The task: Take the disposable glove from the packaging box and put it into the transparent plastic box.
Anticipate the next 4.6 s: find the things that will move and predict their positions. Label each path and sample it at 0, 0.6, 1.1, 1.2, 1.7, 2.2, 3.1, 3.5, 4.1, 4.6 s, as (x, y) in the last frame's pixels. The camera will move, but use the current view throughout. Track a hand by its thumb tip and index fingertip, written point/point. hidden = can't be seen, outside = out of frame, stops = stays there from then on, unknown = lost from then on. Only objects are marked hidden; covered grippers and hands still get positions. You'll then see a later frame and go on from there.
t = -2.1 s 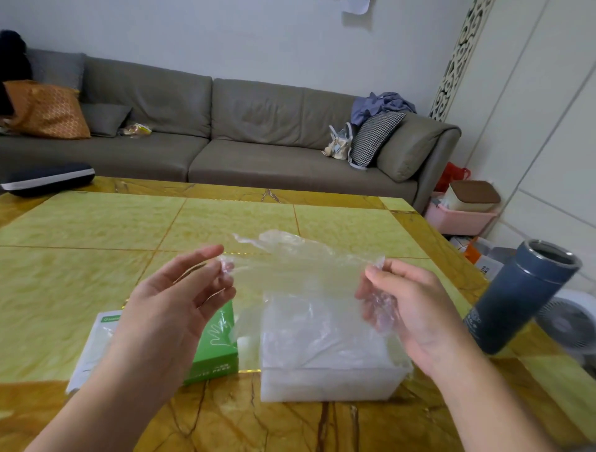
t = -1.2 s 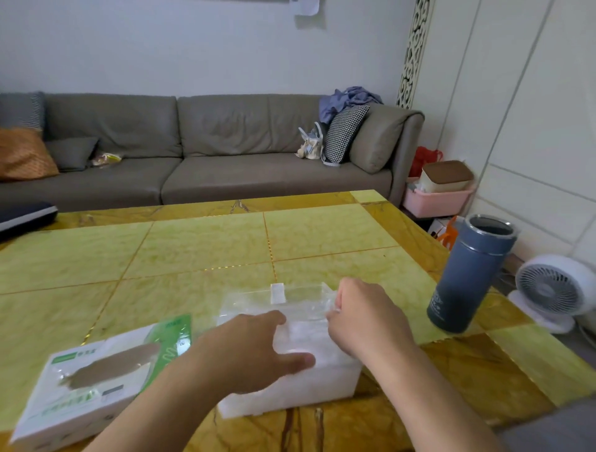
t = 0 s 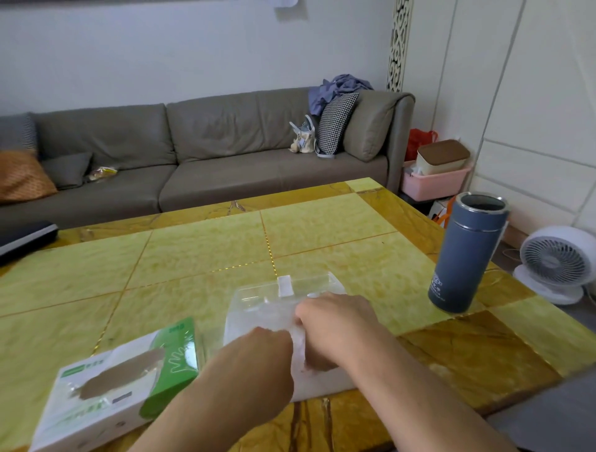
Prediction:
clear disposable plastic glove: (294, 337) (297, 340) (302, 348) (304, 349) (302, 347) (302, 348) hidden hidden hidden hidden
clear disposable plastic glove: hidden hidden hidden hidden hidden hidden hidden (116, 363) (124, 330) (151, 349)
left hand: (274, 357)/(283, 359) (290, 336)/(289, 322) (277, 347)/(270, 349) (275, 345)/(272, 349) (271, 348)/(265, 347) (270, 348)/(275, 354) (142, 364)/(126, 406) (109, 339)/(107, 347) (96, 328)/(96, 313) (126, 346)/(149, 333)
right hand: (315, 353)/(308, 339) (312, 350)/(310, 337) (325, 358)/(331, 351) (325, 355)/(330, 352) (331, 348)/(328, 350) (328, 349)/(325, 351) (182, 406)/(152, 370) (169, 398)/(141, 368) (165, 388)/(138, 356) (187, 310)/(179, 313)

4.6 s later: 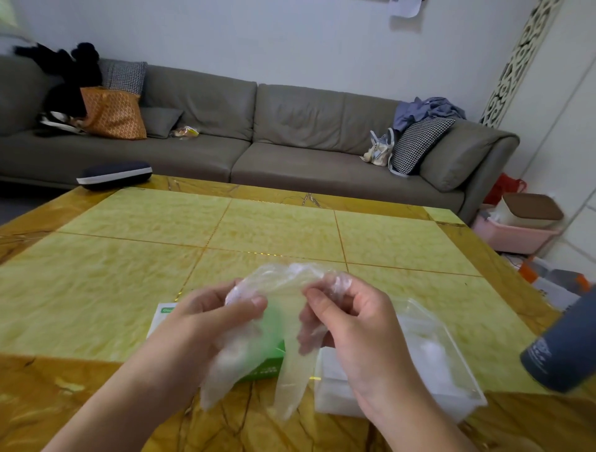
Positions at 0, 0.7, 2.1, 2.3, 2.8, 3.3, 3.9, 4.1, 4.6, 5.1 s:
clear disposable plastic glove: (277, 322) (303, 327) (398, 344) (406, 348) (412, 360) (396, 358) (394, 362) (388, 365) (382, 369) (391, 372)
left hand: (266, 312)/(274, 305) (267, 311)/(265, 288) (412, 357)/(404, 327) (429, 374)/(405, 317) (411, 389)/(399, 346) (409, 387)/(420, 329) (393, 380)/(368, 348) (376, 386)/(361, 343) (354, 373)/(352, 324) (386, 355)/(390, 336)
right hand: (312, 295)/(307, 296) (334, 296)/(339, 305) (434, 317)/(454, 334) (441, 326)/(463, 339) (446, 334)/(447, 301) (442, 383)/(417, 349) (443, 387)/(420, 369) (440, 388)/(422, 377) (433, 382)/(413, 352) (426, 382)/(405, 339)

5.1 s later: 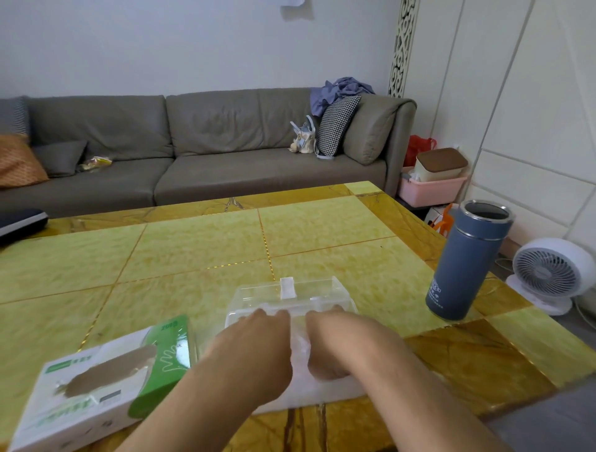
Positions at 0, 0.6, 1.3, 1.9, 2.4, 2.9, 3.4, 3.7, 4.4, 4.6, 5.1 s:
clear disposable plastic glove: (300, 354) (297, 353) (276, 346) hidden hidden hidden hidden hidden hidden hidden hidden
clear disposable plastic glove: hidden hidden hidden hidden (106, 363) (100, 311) (148, 332) (160, 345) (174, 333) (176, 327) (179, 328)
left hand: (285, 341)/(291, 320) (268, 354)/(264, 326) (260, 402)/(249, 407) (144, 364)/(118, 409) (102, 332)/(99, 340) (64, 296)/(76, 311) (143, 323)/(135, 335) (134, 323)/(162, 295) (102, 311)/(111, 291) (93, 300)/(112, 283) (103, 298)/(127, 301)
right hand: (332, 353)/(318, 317) (328, 355)/(319, 321) (309, 337)/(297, 321) (161, 405)/(154, 370) (176, 448)/(174, 406) outside/(174, 409) (169, 288)/(186, 296) (189, 313)/(175, 303) (221, 280)/(212, 286) (225, 279)/(217, 282) (227, 284)/(214, 288)

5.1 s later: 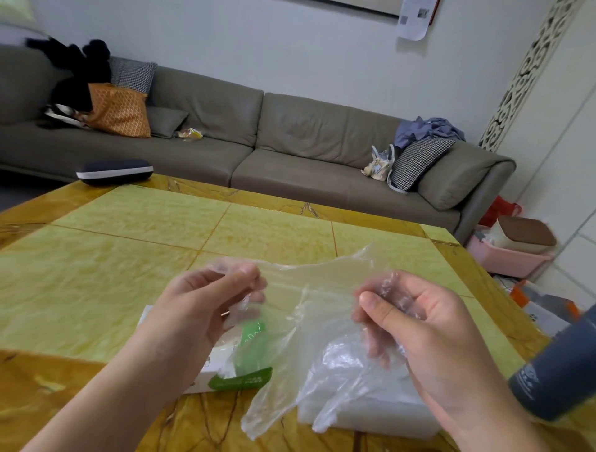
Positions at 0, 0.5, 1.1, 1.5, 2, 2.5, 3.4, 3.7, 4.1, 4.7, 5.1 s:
clear disposable plastic glove: (312, 326) (322, 323) (367, 332) (391, 359) (390, 360) (408, 373) (384, 371) (388, 383) (369, 348) (390, 380) (376, 381)
left hand: (252, 274)/(261, 281) (253, 265)/(265, 268) (325, 291)/(333, 285) (427, 389)/(388, 336) (400, 388)/(383, 346) (423, 403)/(408, 375) (396, 379)/(388, 361) (408, 345)/(413, 348) (412, 420)/(402, 432) (392, 361)/(394, 353) (346, 368)/(330, 354)
right hand: (365, 301)/(360, 301) (372, 302)/(368, 307) (417, 327)/(412, 340) (414, 336)/(425, 334) (419, 340)/(430, 354) (426, 336)/(432, 348) (411, 360)/(384, 362) (400, 377)/(397, 366) (413, 385)/(407, 378) (399, 370)/(358, 335) (416, 391)/(391, 342)

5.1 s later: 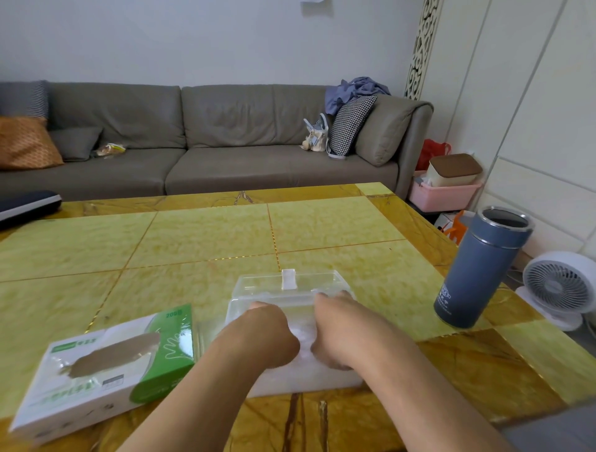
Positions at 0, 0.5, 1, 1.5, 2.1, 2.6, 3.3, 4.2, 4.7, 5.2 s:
clear disposable plastic glove: hidden hidden hidden hidden (120, 348) (116, 311) (167, 346) (178, 306) (177, 278) (182, 280)
left hand: (274, 341)/(262, 332) (263, 334)/(267, 344) (161, 319)/(167, 328) (116, 372)/(118, 387) (112, 339)/(103, 340) (103, 296)/(116, 295) (137, 320)/(149, 331) (136, 305)/(157, 304) (101, 321)/(190, 299) (193, 332)/(198, 351)
right hand: (338, 341)/(317, 303) (323, 334)/(311, 325) (300, 300)/(283, 288) (161, 400)/(164, 388) (164, 405)/(153, 400) (150, 349)/(137, 313) (208, 268)/(207, 280) (234, 277)/(211, 283) (252, 255)/(235, 259) (249, 253)/(233, 260)

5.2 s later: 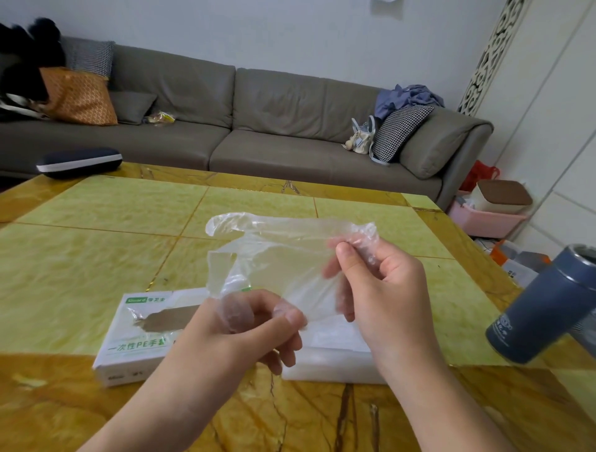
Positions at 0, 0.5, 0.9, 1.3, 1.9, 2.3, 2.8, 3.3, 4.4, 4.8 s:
clear disposable plastic glove: (284, 261) (291, 271) (302, 274) (356, 241) (357, 301) (368, 310) (371, 326) (353, 325) (355, 339) (351, 339)
left hand: (303, 314)/(296, 333) (303, 321)/(302, 311) (293, 328)/(288, 329) (280, 307)/(284, 292) (385, 314)/(383, 285) (390, 340)/(369, 291) (371, 353)/(357, 311) (367, 349)/(347, 310) (341, 353)/(329, 334) (323, 342)/(326, 328)
right hand: (345, 246)/(330, 250) (344, 248)/(332, 257) (353, 247)/(340, 251) (414, 242)/(402, 237) (403, 293)/(404, 302) (404, 295)/(396, 288) (396, 299)/(410, 278) (367, 334)/(361, 306) (377, 358)/(382, 339) (367, 350)/(381, 344)

